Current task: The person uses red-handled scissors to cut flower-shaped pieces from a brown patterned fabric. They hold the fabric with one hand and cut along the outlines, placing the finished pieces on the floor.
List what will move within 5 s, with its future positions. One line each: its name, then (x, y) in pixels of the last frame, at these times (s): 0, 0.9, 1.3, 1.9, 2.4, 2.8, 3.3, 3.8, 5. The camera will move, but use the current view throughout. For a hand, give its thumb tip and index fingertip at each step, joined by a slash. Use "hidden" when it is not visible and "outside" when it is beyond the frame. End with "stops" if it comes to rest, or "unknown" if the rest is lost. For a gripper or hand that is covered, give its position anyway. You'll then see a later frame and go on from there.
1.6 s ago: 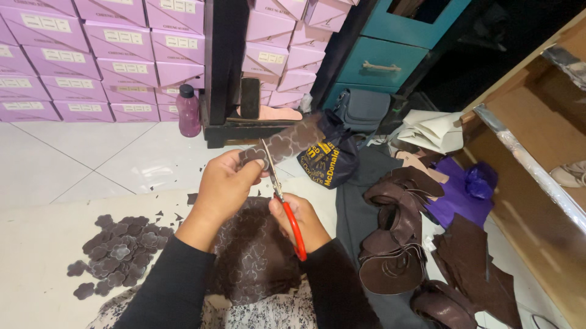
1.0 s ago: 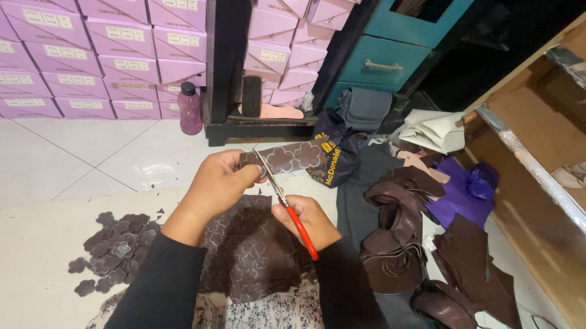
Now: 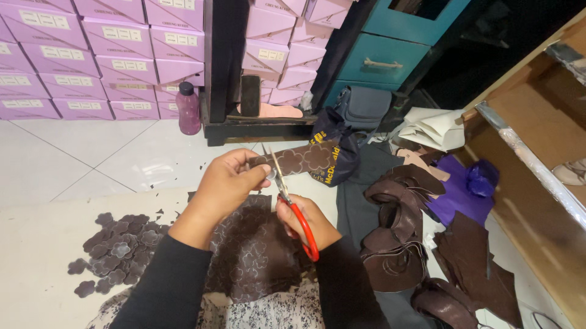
brown flower-patterned fabric strip: (292, 161) (293, 144) (291, 144) (291, 140) (286, 145) (287, 147) (285, 167) (290, 160) (289, 173)
left hand: (267, 168)/(267, 167) (273, 161)/(272, 162) (271, 161)/(271, 164) (268, 160)/(267, 163) (258, 160)/(256, 163) (257, 162)/(254, 164) (255, 164)/(251, 166) (266, 158)/(268, 156) (267, 165)/(272, 160)
right hand: (280, 203)/(281, 218) (280, 195)/(279, 213) (275, 196)/(273, 211) (275, 196)/(277, 214) (272, 200)/(279, 217) (274, 202)/(275, 219) (271, 206)/(278, 223) (273, 195)/(275, 214) (275, 197)/(272, 209)

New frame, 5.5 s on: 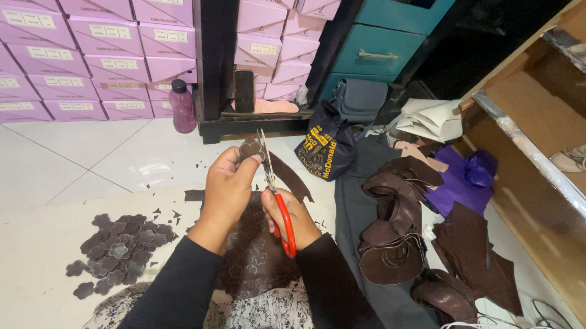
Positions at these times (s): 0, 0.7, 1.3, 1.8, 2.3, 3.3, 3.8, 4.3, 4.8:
left hand: (256, 157)/(258, 158) (254, 155)/(257, 154) (252, 154)/(257, 153) (255, 156)/(259, 157) (251, 157)/(257, 150) (253, 156)/(257, 153) (244, 152)/(253, 148) (247, 154)/(256, 151) (247, 155)/(258, 154)

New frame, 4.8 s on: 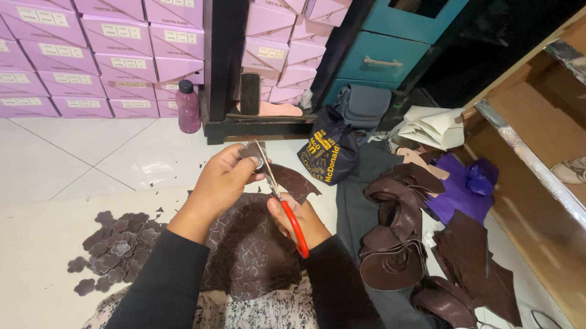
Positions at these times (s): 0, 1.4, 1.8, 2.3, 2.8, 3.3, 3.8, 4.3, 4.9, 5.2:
brown flower-patterned fabric strip: (287, 178) (292, 179) (292, 177) (265, 182) (263, 186) (267, 187) (267, 187) (267, 185) (286, 172) (288, 177)
left hand: (253, 157)/(264, 156) (260, 162)/(267, 165) (265, 167)/(266, 165) (262, 167)/(265, 165) (258, 167)/(257, 178) (257, 172)/(256, 184) (260, 169)/(258, 175) (266, 171)/(264, 172) (273, 167)/(270, 166) (268, 166)/(266, 168)

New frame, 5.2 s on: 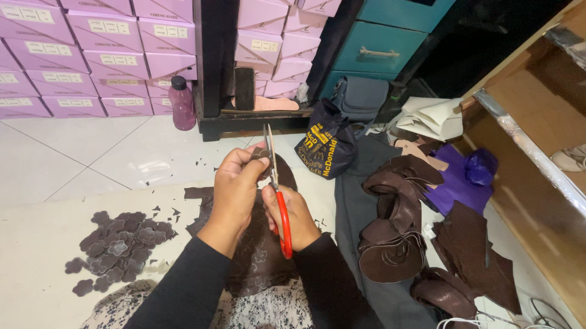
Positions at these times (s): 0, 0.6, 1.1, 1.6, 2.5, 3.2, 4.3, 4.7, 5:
red-handled scissors: (277, 188) (278, 186) (280, 186) (281, 187) (278, 190) (293, 182) (306, 174) stops
brown flower-patterned fabric strip: (283, 172) (290, 162) (293, 162) (291, 158) (284, 166) (263, 193) (259, 196) (269, 199) (270, 197)
left hand: (263, 161)/(261, 164) (263, 159)/(258, 164) (265, 160)/(259, 164) (262, 157)/(256, 160) (256, 160)/(251, 165) (266, 198)/(258, 196) (253, 172)/(256, 171) (264, 169)/(261, 165) (265, 175)/(271, 168)
right hand: (267, 188)/(268, 209) (271, 186)/(270, 206) (274, 185)/(271, 205) (274, 189)/(269, 207) (271, 190)/(274, 210) (274, 190)/(278, 188) (290, 181)/(289, 181) stops

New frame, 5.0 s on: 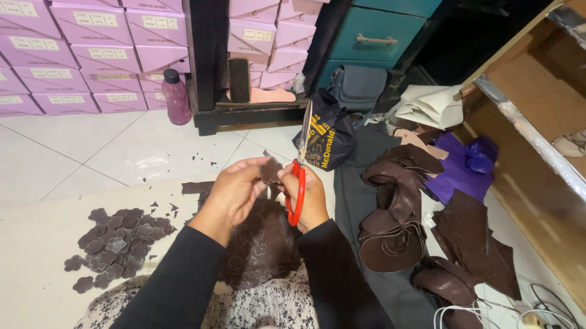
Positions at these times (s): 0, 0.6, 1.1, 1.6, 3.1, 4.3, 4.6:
red-handled scissors: (300, 164) (304, 164) (307, 166) (309, 166) (271, 182) stops
brown flower-patterned fabric strip: (266, 190) (272, 187) (264, 186) (261, 177) (254, 168) (245, 167) (243, 167)
left hand: (261, 167)/(266, 160) (265, 166)/(273, 153) (259, 170)/(266, 166) (266, 158)/(265, 168) (256, 147)/(260, 148) (248, 145)/(255, 146) (246, 148)/(251, 146)
right hand: (283, 173)/(284, 177) (285, 170)/(287, 171) (287, 171)/(289, 173) (293, 168)/(285, 173) (258, 191)/(256, 194) (258, 189)/(266, 203) (258, 191)/(269, 204)

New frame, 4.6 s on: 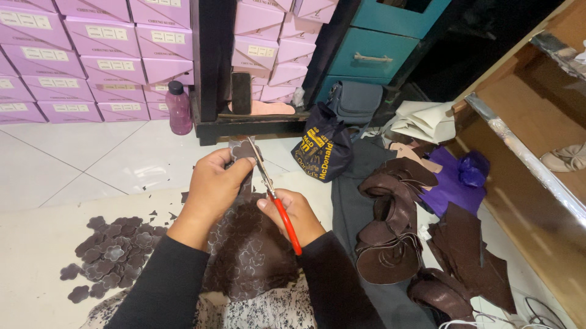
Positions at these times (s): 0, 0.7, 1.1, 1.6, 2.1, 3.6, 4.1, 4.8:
left hand: (251, 160)/(256, 159) (255, 161)/(257, 164) (260, 166)/(265, 171) (263, 163)/(266, 170) (258, 161)/(260, 169) (251, 157)/(255, 162) (253, 162)/(254, 165) (255, 162)/(257, 165)

